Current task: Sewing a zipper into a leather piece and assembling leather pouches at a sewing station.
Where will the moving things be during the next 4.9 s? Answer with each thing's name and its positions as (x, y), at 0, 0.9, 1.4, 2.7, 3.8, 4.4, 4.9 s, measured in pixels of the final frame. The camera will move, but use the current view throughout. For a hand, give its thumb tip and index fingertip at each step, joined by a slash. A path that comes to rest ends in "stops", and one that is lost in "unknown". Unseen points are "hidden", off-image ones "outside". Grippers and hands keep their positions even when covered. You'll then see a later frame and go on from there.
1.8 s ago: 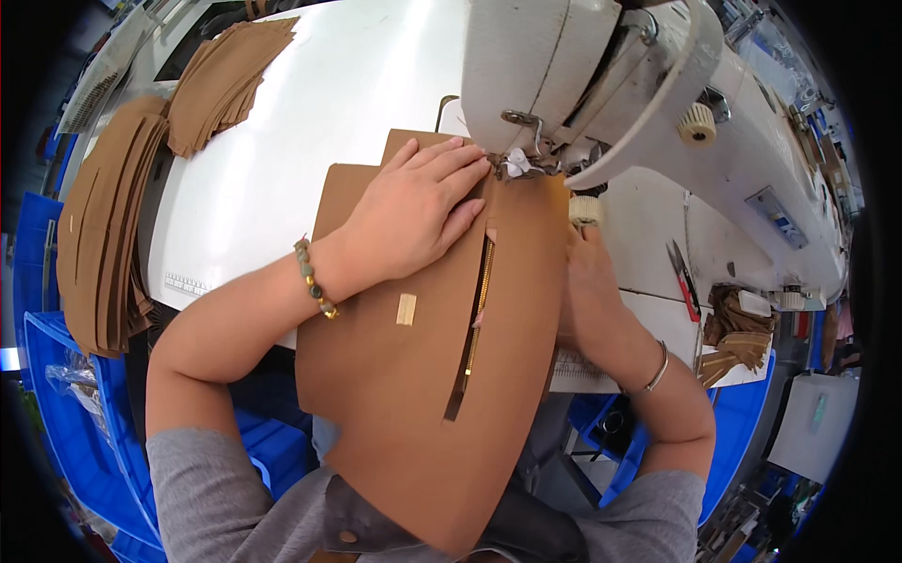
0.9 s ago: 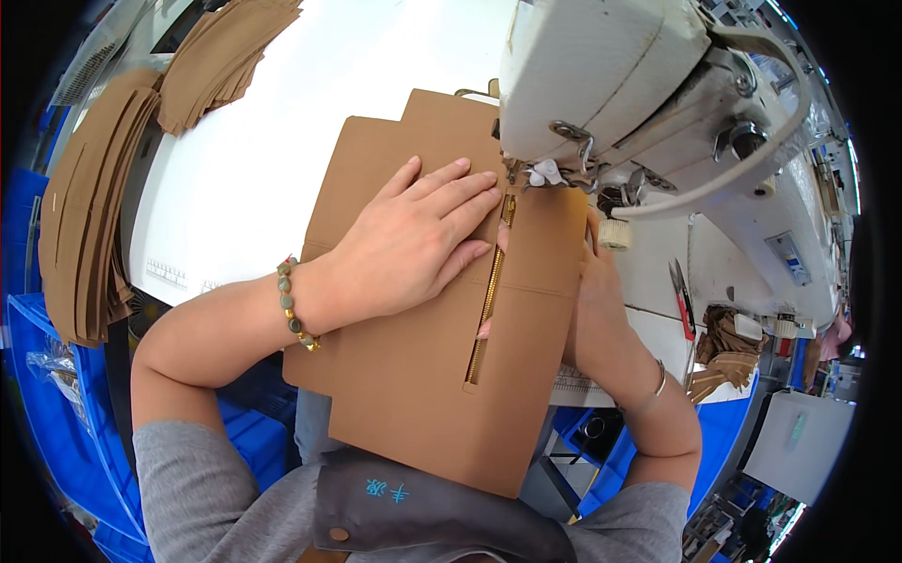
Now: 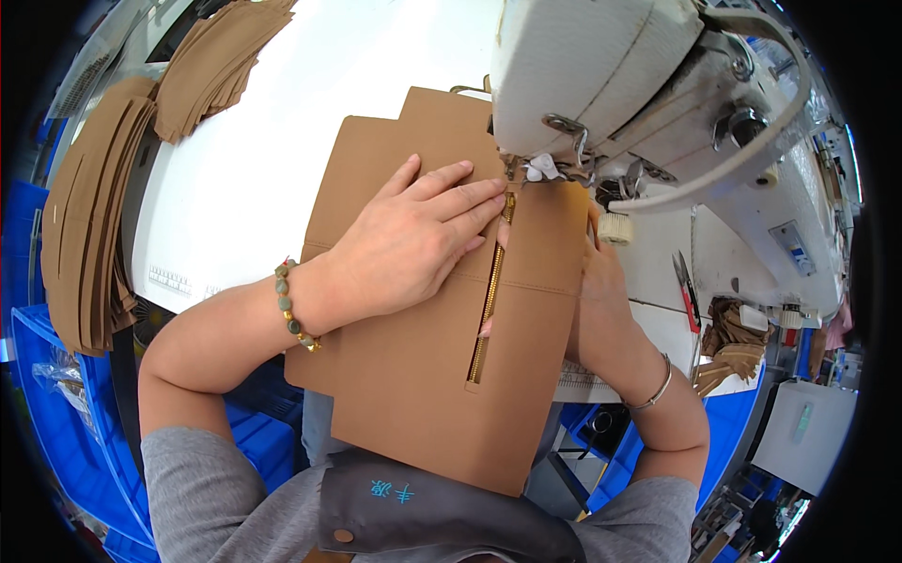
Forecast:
left hand: (466, 240)/(500, 198) (482, 233)/(490, 206) (481, 250)/(491, 206) (488, 249)/(500, 197) (488, 251)/(499, 196) (480, 256)/(499, 227) (480, 270)/(494, 195)
right hand: (493, 306)/(505, 227) (528, 292)/(513, 249) (506, 274)/(524, 221) (498, 282)/(517, 220) (618, 189)/(614, 177) (515, 247)/(516, 209) (503, 266)/(514, 216)

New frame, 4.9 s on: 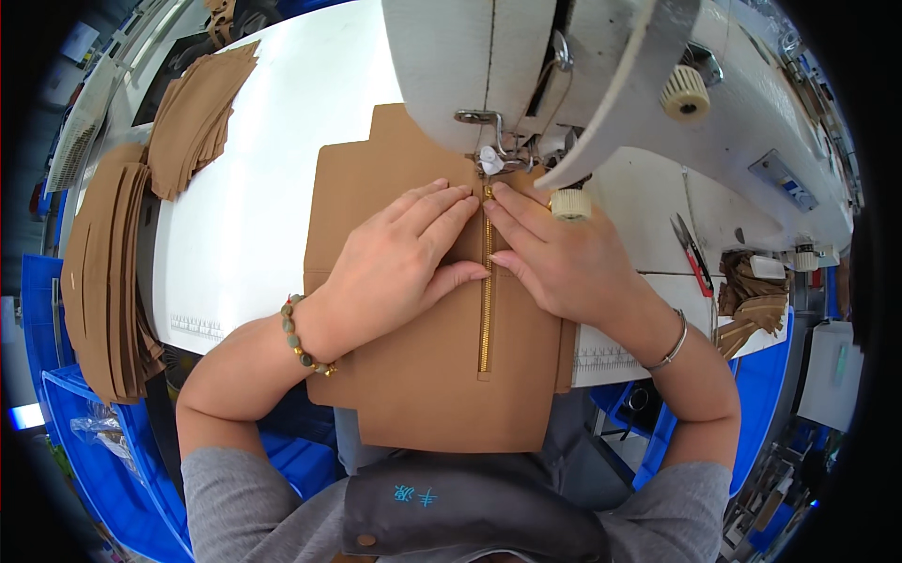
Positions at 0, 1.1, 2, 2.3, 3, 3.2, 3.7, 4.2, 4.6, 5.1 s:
brown leather panel with gold zipper: (443, 279) (446, 265) (443, 255) (442, 250) stops
left hand: (472, 270)/(470, 195) (476, 257)/(474, 185) (476, 248)/(472, 183) (468, 420)/(477, 337) (442, 330)/(418, 346) (457, 371)/(477, 330) (446, 390)/(475, 345) (481, 430)/(476, 351) (456, 380)/(482, 337) (465, 355)/(480, 251)
right hand: (495, 262)/(495, 211) (499, 242)/(505, 203) (506, 219)/(520, 202) (557, 292)/(574, 276) (496, 364)/(490, 346) (502, 373)/(496, 356) (504, 386)/(497, 365) (569, 377)/(586, 361) (499, 384)/(493, 353) (505, 362)/(508, 275)

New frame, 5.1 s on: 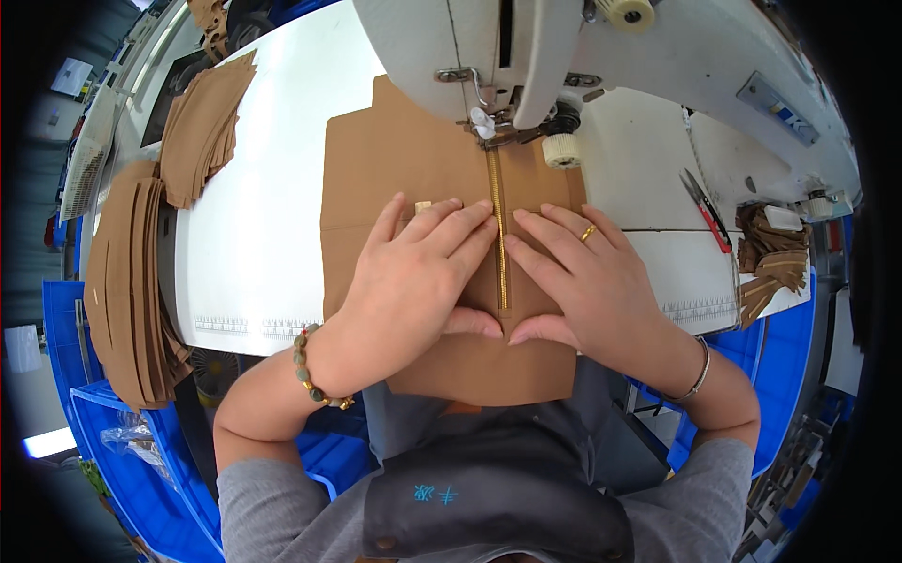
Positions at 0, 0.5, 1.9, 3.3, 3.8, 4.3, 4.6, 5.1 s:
brown leather panel with gold zipper: (454, 221) (455, 191) (441, 120) (427, 107) (431, 103) (564, 158) stops
left hand: (485, 329)/(489, 222) (484, 267)/(481, 169) (489, 219)/(478, 172) (493, 217)/(482, 166) (491, 210)/(477, 163) (488, 233)/(476, 165) (485, 234)/(473, 165) (462, 219)/(482, 181)
right hand: (526, 333)/(520, 243) (516, 281)/(508, 189) (514, 214)/(502, 162) (520, 216)/(515, 164) (538, 188)/(541, 161) (520, 218)/(535, 204) (522, 214)/(533, 192) unknown

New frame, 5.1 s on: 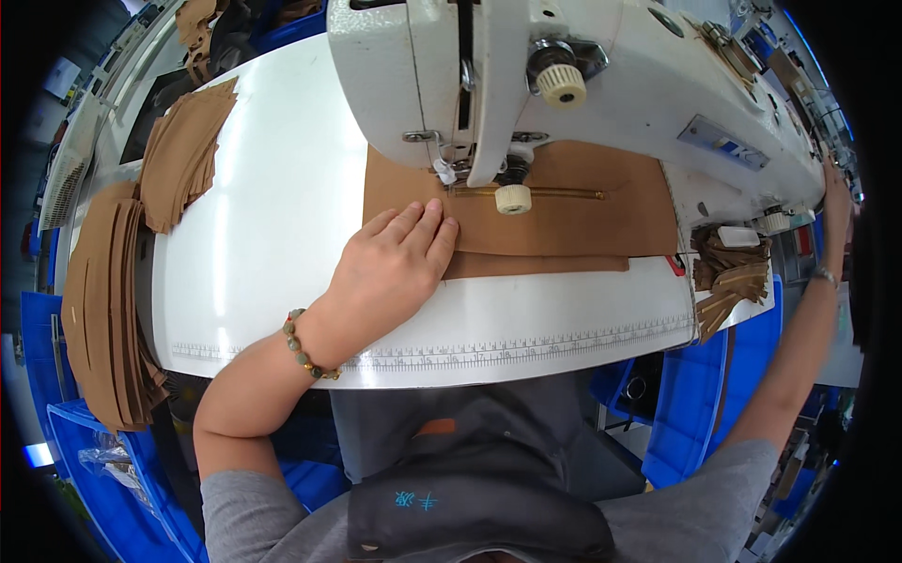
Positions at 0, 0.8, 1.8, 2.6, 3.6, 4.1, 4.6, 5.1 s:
brown leather panel with gold zipper: (521, 190) (526, 190) (569, 209) (503, 193) (496, 179) (496, 185) (483, 192) (491, 187)
left hand: (427, 253)/(446, 218) (454, 246)/(476, 210) (445, 267)/(476, 218) (396, 275)/(409, 251) (436, 150)/(434, 130) (425, 149)/(423, 134) (425, 262)/(426, 207) (411, 240)/(427, 213)
right hand: (824, 169)/(827, 155) (824, 199)/(821, 192) (623, 217)/(636, 178) (510, 246)/(491, 213) (493, 223)/(486, 207) (496, 250)/(482, 222) (515, 256)/(478, 215) (551, 241)/(542, 208)

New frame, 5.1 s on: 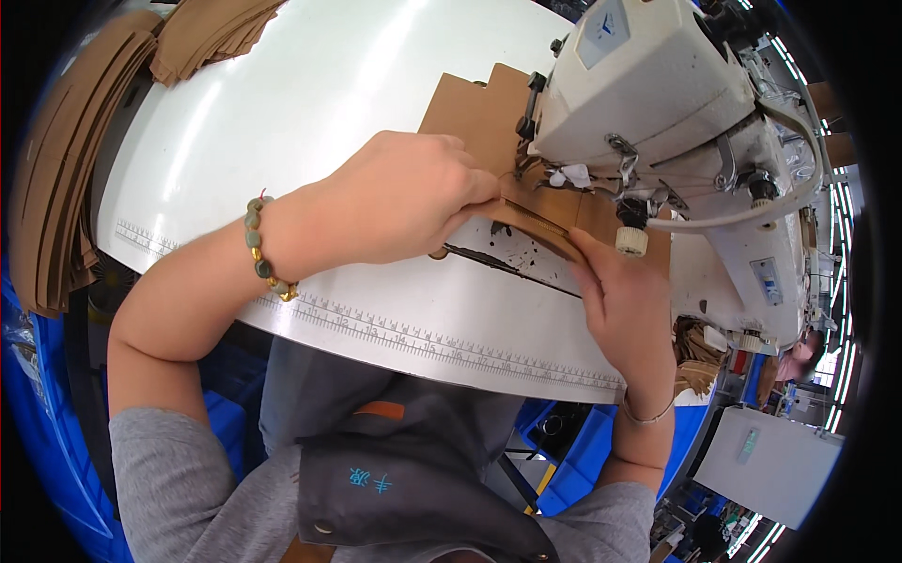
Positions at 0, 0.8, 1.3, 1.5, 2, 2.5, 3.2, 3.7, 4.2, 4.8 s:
brown leather panel with gold zipper: (552, 200) (561, 206) (559, 199) (558, 198) (556, 195) (558, 197) (570, 213) (572, 221) stops
left hand: (453, 211)/(480, 192) (451, 214)/(509, 181) (473, 215)/(508, 191) (475, 215)/(508, 191) (480, 218)/(507, 192) (480, 219)/(506, 193) (478, 232)/(500, 189) (475, 233)/(491, 194) (480, 222)/(491, 193) (486, 219)/(497, 192)
right hand: (577, 273)/(579, 239) (823, 326)/(820, 322) (794, 346)/(791, 339) (811, 330)/(802, 326) (806, 334)/(799, 329) (782, 343)/(784, 341) (541, 239)/(558, 223) (514, 234)/(533, 205) (514, 226)/(534, 195) (513, 227)/(535, 193)

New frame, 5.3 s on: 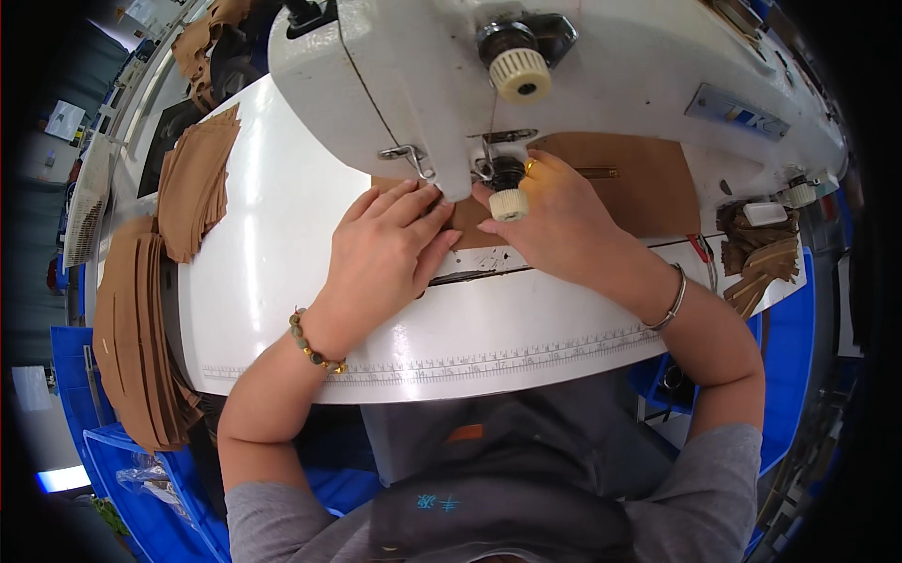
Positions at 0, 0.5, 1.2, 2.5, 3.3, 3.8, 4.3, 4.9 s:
brown leather panel with gold zipper: (536, 183) (506, 297) (516, 301) (513, 285) (515, 288) (514, 287) (528, 279) (536, 269)
left hand: (450, 237)/(443, 211) (431, 241)/(433, 207) (463, 296)/(446, 219) (461, 293)/(453, 213) (384, 339)/(380, 318) (466, 382)/(471, 362) (491, 385)/(483, 366) (490, 390)/(482, 377)
right hand: (487, 231)/(487, 191) (493, 268)/(494, 227) (494, 299)/(484, 218) (490, 303)/(483, 209) (528, 415)/(502, 390) (545, 406)/(513, 381) (681, 274)/(667, 232) (591, 342)/(583, 307)

